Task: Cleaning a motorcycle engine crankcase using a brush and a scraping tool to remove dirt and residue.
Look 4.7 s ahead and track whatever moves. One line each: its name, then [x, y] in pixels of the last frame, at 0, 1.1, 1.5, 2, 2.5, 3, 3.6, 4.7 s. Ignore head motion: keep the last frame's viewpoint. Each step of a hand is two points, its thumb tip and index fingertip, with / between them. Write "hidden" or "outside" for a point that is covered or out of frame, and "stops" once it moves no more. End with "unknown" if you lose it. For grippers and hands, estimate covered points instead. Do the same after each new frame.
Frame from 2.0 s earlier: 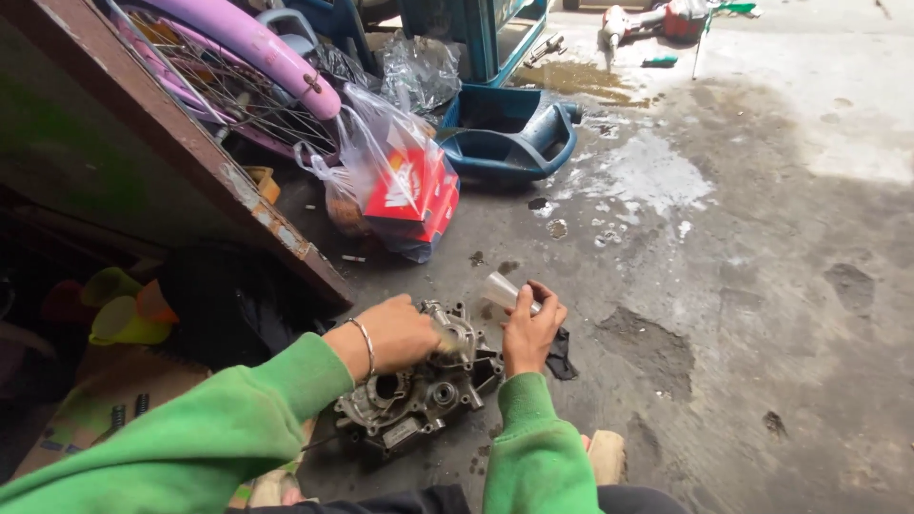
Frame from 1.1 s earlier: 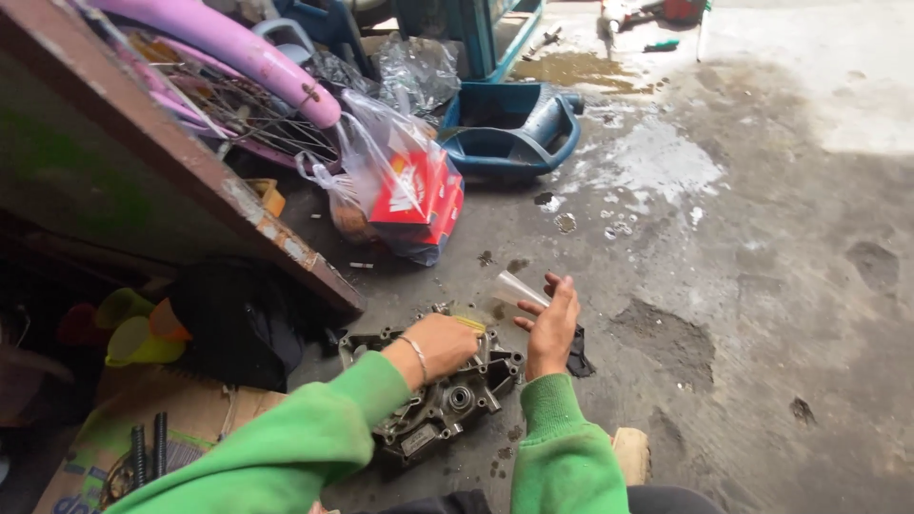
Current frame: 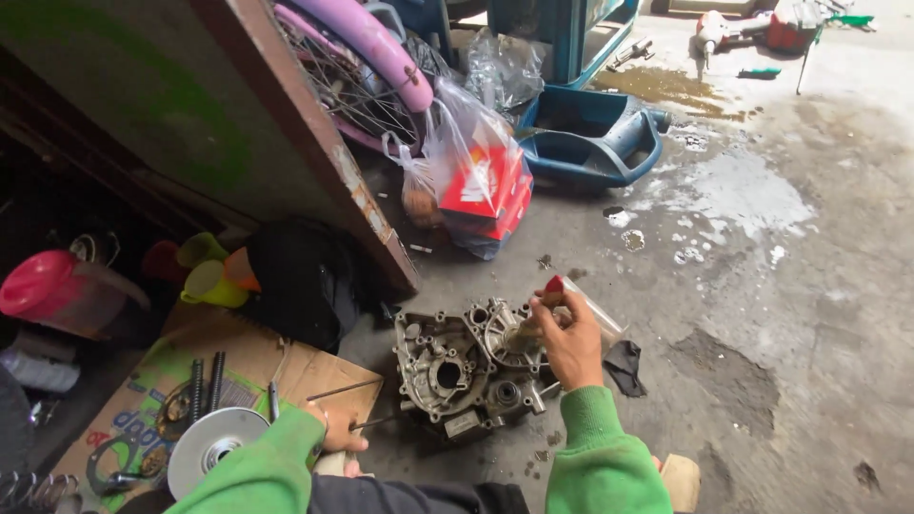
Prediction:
metal engine crankcase with long studs: [468, 371] [523, 298] [525, 299] [527, 277] [516, 271] [520, 283] [520, 292] [491, 309]
paintbrush with red-tipped handle: [537, 314] [685, 316] [569, 417] hidden hidden hidden [523, 389] [588, 332]
left hand: [369, 445]/[352, 427] [492, 238]/[472, 236] [565, 212]/[539, 208] [571, 181]/[569, 186] [559, 177]/[562, 188] [563, 182]/[564, 194] [564, 187]/[566, 196] [524, 227]/[503, 242]
right hand: [533, 302]/[534, 298] [720, 293]/[711, 297] [589, 433]/[579, 409] [433, 373]/[436, 368] [472, 362]/[476, 358] [443, 412]/[449, 409] [497, 401]/[505, 402] [614, 369]/[605, 352]

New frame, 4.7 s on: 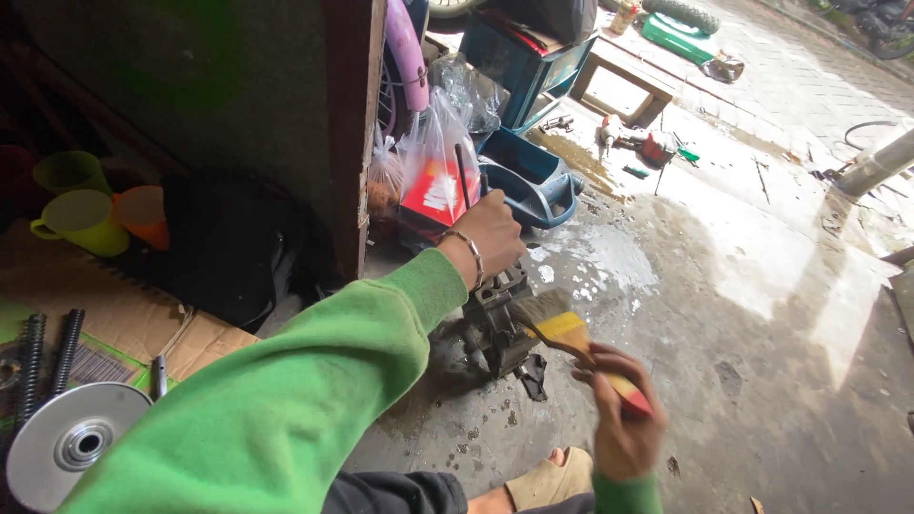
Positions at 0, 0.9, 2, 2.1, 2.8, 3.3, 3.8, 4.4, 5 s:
metal engine crankcase with long studs: [493, 317] [480, 316] [469, 310] [485, 314] [529, 305] [523, 310] [448, 330] [407, 359] [401, 365]
paintbrush with red-tipped handle: [578, 347] [582, 376] [586, 367] [554, 391] [499, 409] [462, 421] [529, 345] [480, 352] [428, 354]
left hand: [517, 252]/[493, 260] [463, 258]/[442, 275] [492, 253]/[454, 260] [517, 257]/[484, 256] [574, 225]/[569, 233] [560, 242]/[554, 244] [379, 314]/[359, 310] [287, 411]/[282, 400] [293, 420]/[279, 406]
right hand: [597, 377]/[590, 364] [600, 410]/[589, 403] [613, 400]/[605, 404] [578, 410]/[569, 405] [445, 386]/[447, 381] [463, 435]/[467, 420] [548, 369]/[539, 358] [497, 367]/[490, 361] [437, 375]/[436, 356]

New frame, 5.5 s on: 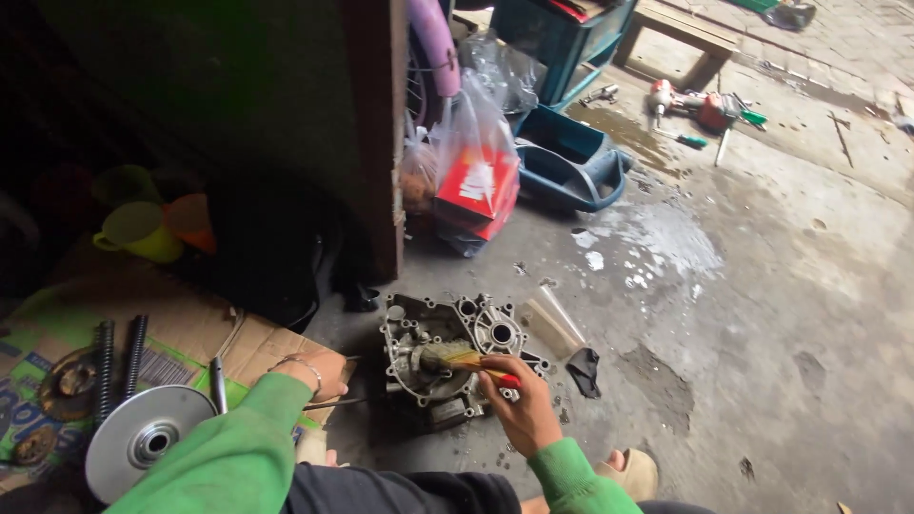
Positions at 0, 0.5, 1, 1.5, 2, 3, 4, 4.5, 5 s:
paintbrush with red-tipped handle: [468, 363] [466, 361] [471, 342] [455, 337] [448, 335] [449, 362] [555, 317] [579, 306] [549, 300]
left hand: [344, 388]/[330, 378] [350, 386]/[337, 383] [350, 389]/[336, 388] [354, 389]/[338, 388] [353, 390]/[334, 388] [346, 391]/[332, 388] [321, 368]/[306, 375] stops
right hand: [479, 378]/[478, 364] [483, 370]/[482, 361] [488, 352]/[485, 340] [468, 355]/[466, 340] [456, 355]/[454, 339] [460, 361]/[456, 355] [577, 309]/[569, 306] [599, 308]/[586, 301] [570, 295]/[560, 289]

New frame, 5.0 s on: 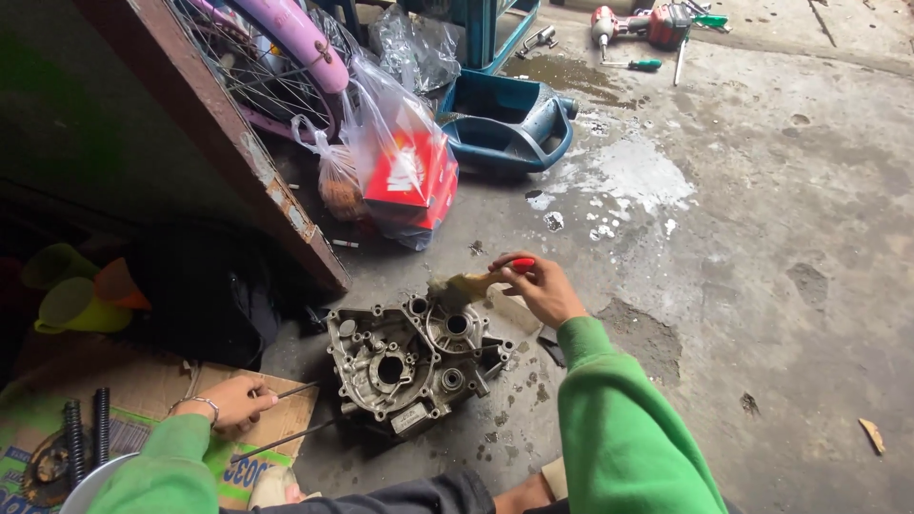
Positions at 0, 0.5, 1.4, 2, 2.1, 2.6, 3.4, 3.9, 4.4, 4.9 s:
paintbrush with red-tipped handle: [483, 281] [493, 273] [482, 282] [488, 283] [480, 272] [462, 300] [469, 282] [438, 308] [433, 310] [375, 331]
left hand: [276, 396]/[265, 410] [280, 396]/[266, 408] [274, 402]/[268, 409] [288, 395]/[276, 401] [294, 390]/[282, 398] [308, 386]/[286, 402] [308, 399]/[296, 399] [316, 379]/[298, 400] [314, 379]/[297, 398] [314, 396]/[301, 396]
right hand: [502, 271]/[493, 268] [510, 258]/[505, 257] [491, 262]/[497, 270] [508, 256]/[508, 264] [503, 261]/[497, 264] [475, 275]/[474, 285] [481, 263]/[481, 265] [455, 282]/[454, 281] [448, 285]/[451, 283] [396, 342]/[383, 332]

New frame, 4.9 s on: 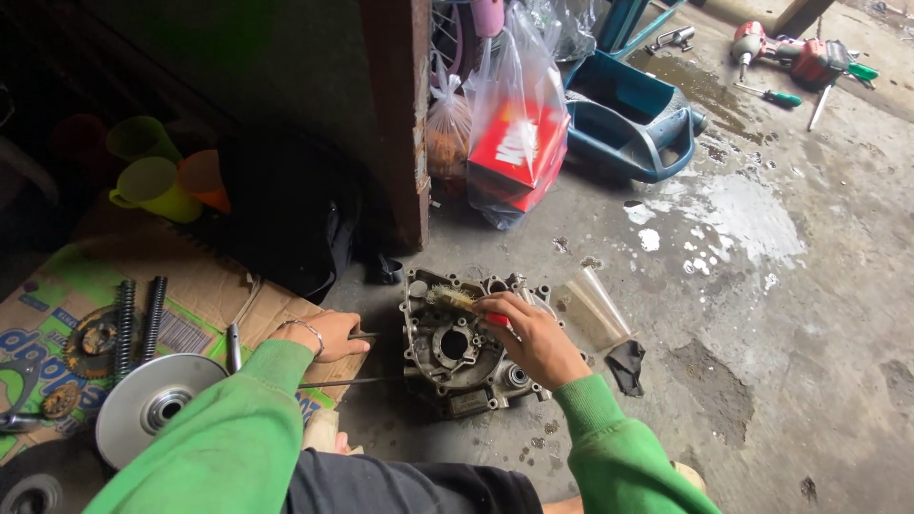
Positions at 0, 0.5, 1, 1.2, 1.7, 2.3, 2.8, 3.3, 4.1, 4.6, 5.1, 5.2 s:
paintbrush with red-tipped handle: [468, 304] [479, 301] [470, 302] [483, 289] [478, 292] [486, 286] [442, 310] [396, 306] [470, 351] [531, 392] [539, 396] [524, 404]
right hand: [488, 322]/[477, 308] [492, 314]/[485, 301] [486, 316]/[479, 303] [502, 299]/[495, 285] [498, 303]/[492, 291] [512, 289]/[503, 276] [456, 329]/[449, 310] [409, 331]/[402, 315] [487, 342]/[481, 334] [555, 385]/[553, 382] [566, 392]/[563, 391] [541, 396]/[542, 400]

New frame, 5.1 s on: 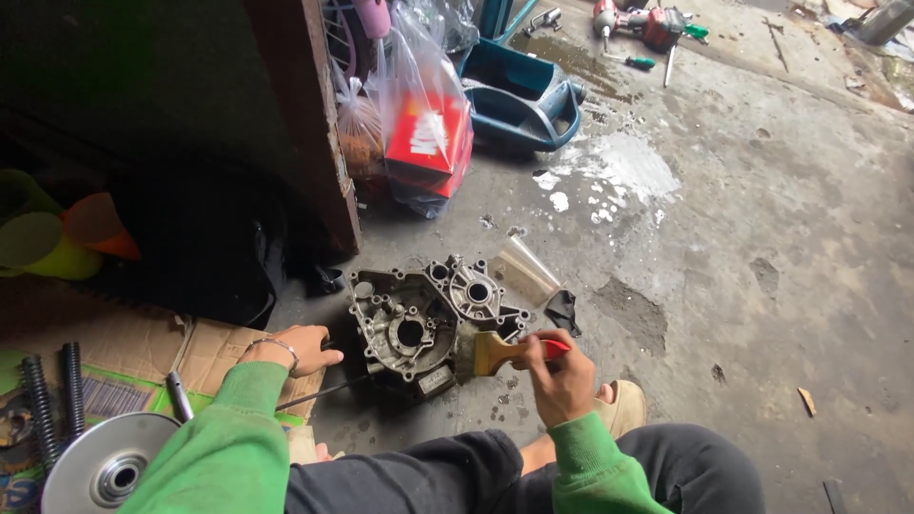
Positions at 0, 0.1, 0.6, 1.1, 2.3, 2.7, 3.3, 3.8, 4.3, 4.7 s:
paintbrush with red-tipped handle: [507, 351] [496, 361] [520, 331] [540, 333] [577, 329] [544, 368] [532, 368] [482, 410] [490, 390] [502, 393]
left hand: [339, 353]/[322, 345] [340, 353]/[322, 344] [336, 358]/[320, 343] [333, 359]/[319, 342] [322, 360]/[312, 345] [325, 357]/[316, 339] [332, 362]/[318, 344] stops
right hand: [528, 341]/[526, 342] [509, 350]/[510, 354] [549, 317]/[544, 315] [549, 321]/[550, 319] [592, 321]/[595, 321] [552, 382]/[558, 371] [536, 392]/[536, 375] [492, 434]/[489, 415] [505, 429]/[502, 406] [518, 427]/[516, 403]

